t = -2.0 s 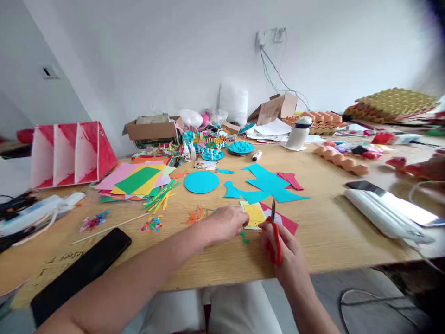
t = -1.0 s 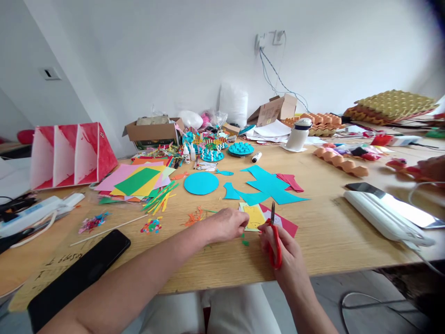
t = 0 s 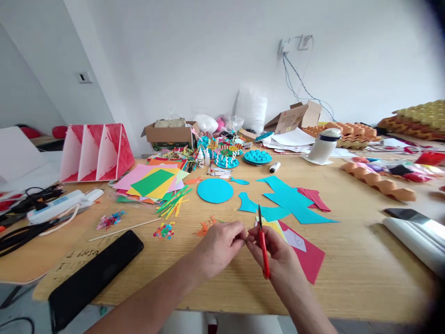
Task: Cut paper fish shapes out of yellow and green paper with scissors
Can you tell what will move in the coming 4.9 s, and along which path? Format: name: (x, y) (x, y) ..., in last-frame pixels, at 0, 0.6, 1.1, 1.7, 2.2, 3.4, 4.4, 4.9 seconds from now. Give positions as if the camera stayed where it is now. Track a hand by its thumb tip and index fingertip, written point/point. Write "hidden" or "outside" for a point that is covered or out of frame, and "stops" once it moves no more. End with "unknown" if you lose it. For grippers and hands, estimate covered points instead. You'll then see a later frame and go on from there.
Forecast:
red-handled scissors: (263, 241) (248, 222) (243, 221) (241, 221) (240, 218) (240, 214) (237, 236) (234, 238)
small green paper piece: (246, 237) (232, 223) (230, 219) (227, 218) (225, 217) (224, 216) (218, 208) (219, 209)
left hand: (240, 240)/(246, 247) (229, 227)/(230, 223) (229, 222)/(230, 229) (225, 223)/(222, 229) (222, 219)/(222, 226) (220, 219)/(222, 223) (219, 206)/(218, 214) (221, 209)/(219, 218)
right hand: (243, 242)/(250, 236) (229, 222)/(236, 222) (228, 222)/(233, 221) (225, 222)/(231, 221) (224, 217)/(231, 218) (225, 214)/(228, 212) (231, 230)/(236, 239) (228, 231)/(234, 243)

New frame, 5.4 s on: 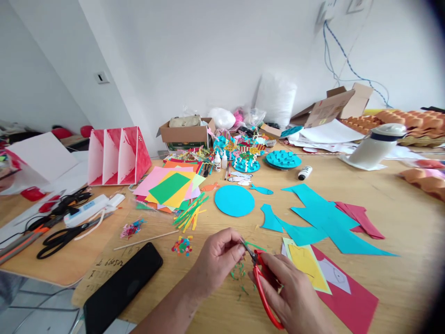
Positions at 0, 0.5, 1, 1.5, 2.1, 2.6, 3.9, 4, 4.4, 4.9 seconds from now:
red-handled scissors: (262, 276) (263, 278) (264, 279) (264, 280) (263, 280) (261, 250) (261, 263) (261, 271) (269, 269) (260, 254)
left hand: (246, 247)/(245, 255) (245, 247)/(243, 254) (242, 247)/(240, 253) (240, 244)/(239, 250) (236, 244)/(235, 248) (239, 248)/(236, 250) (236, 243)/(234, 251) (235, 241)/(233, 250) (237, 245)/(236, 253) (237, 252)/(238, 261)
right hand: (253, 268)/(259, 278) (255, 270)/(259, 280) (255, 271)/(260, 281) (255, 272)/(259, 281) (252, 269)/(259, 286) (245, 250)/(246, 244) (247, 254)/(252, 263) (249, 259)/(253, 272) (250, 259)/(251, 262) (243, 247)/(245, 245)

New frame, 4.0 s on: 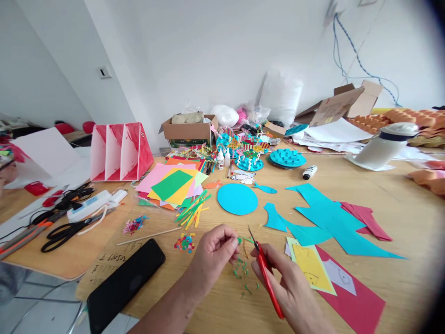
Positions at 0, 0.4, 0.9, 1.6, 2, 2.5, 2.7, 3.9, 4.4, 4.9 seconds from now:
red-handled scissors: (265, 270) (274, 268) (265, 253) (262, 254) (258, 254) (261, 278) stops
small green paper piece: (240, 241) (242, 245) (246, 249) (246, 248) (244, 247) (241, 243) stops
left hand: (239, 240)/(237, 248) (242, 243)/(240, 251) (240, 251)/(242, 259) (242, 249)/(244, 256) (240, 248)/(242, 258) (241, 243)/(242, 252) (244, 244)/(241, 253) (246, 247)/(242, 254) (243, 248)/(241, 252) (241, 247)/(239, 250)
right hand: (253, 258)/(257, 271) (254, 258)/(255, 261) (247, 246)/(249, 244) (255, 253)/(252, 250) (252, 252)/(250, 250) (253, 269)/(262, 286) (254, 269)/(260, 283) (255, 271)/(257, 279) stops

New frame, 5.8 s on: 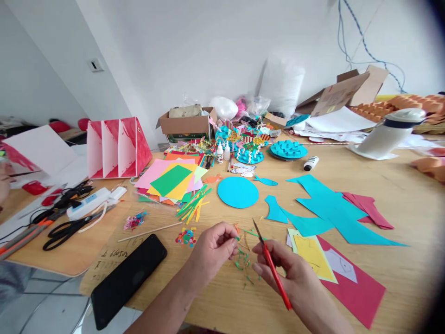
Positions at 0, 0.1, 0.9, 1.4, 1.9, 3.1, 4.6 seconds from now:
red-handled scissors: (270, 263) (269, 254) (262, 242) (262, 243) (260, 263) (255, 268) (259, 271)
right hand: (253, 259)/(254, 262) (256, 251)/(254, 248) (250, 244)/(249, 241) (249, 243)/(245, 236) (251, 252)/(257, 264) (251, 261)/(254, 264) (255, 266)/(258, 274)

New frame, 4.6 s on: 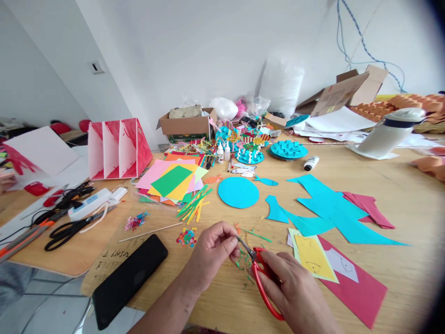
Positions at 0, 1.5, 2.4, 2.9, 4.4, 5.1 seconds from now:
red-handled scissors: (260, 271) (276, 271) (329, 268) (361, 282) (345, 283) (330, 274)
small green paper piece: (237, 238) (185, 233) hidden hidden hidden hidden
small green paper piece: hidden hidden (291, 276) (291, 276) (297, 279) (298, 253)
left hand: (240, 238)/(238, 245) (180, 233)/(184, 240) (242, 246)/(243, 255) (291, 273)/(290, 273) (292, 270)/(293, 275) (290, 251)/(298, 260)
right hand: (255, 266)/(259, 274) (269, 267)/(271, 270) (315, 258)/(311, 255) (337, 274)/(335, 261) (329, 277)/(326, 267) (309, 266)/(306, 260)

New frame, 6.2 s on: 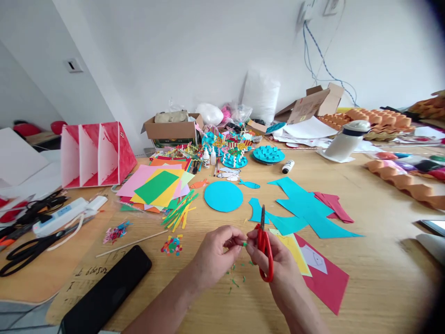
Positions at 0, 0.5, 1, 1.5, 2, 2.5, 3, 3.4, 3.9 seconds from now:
red-handled scissors: (264, 244) (258, 244) (256, 247) (255, 247) (252, 251) (251, 246) (250, 244) (251, 244) (251, 274)
small green paper piece: (245, 244) (243, 246) (240, 248) (239, 240) (236, 246) (237, 246) (235, 244) (236, 244) (229, 241)
left hand: (238, 249)/(248, 243) (242, 247)/(246, 246) (234, 247)/(239, 246) (233, 247)/(245, 253) (232, 247)/(233, 256) (232, 248)/(236, 258) (231, 246)/(235, 257) (233, 248)/(236, 257) (228, 242)/(228, 251)
right hand: (244, 246)/(248, 239) (243, 243)/(244, 240) (239, 247)/(241, 243) (240, 247)/(241, 242) (233, 250)/(240, 247) (235, 247)/(238, 242) (237, 244)/(239, 247) (235, 244)/(238, 242) (241, 267)/(248, 280)

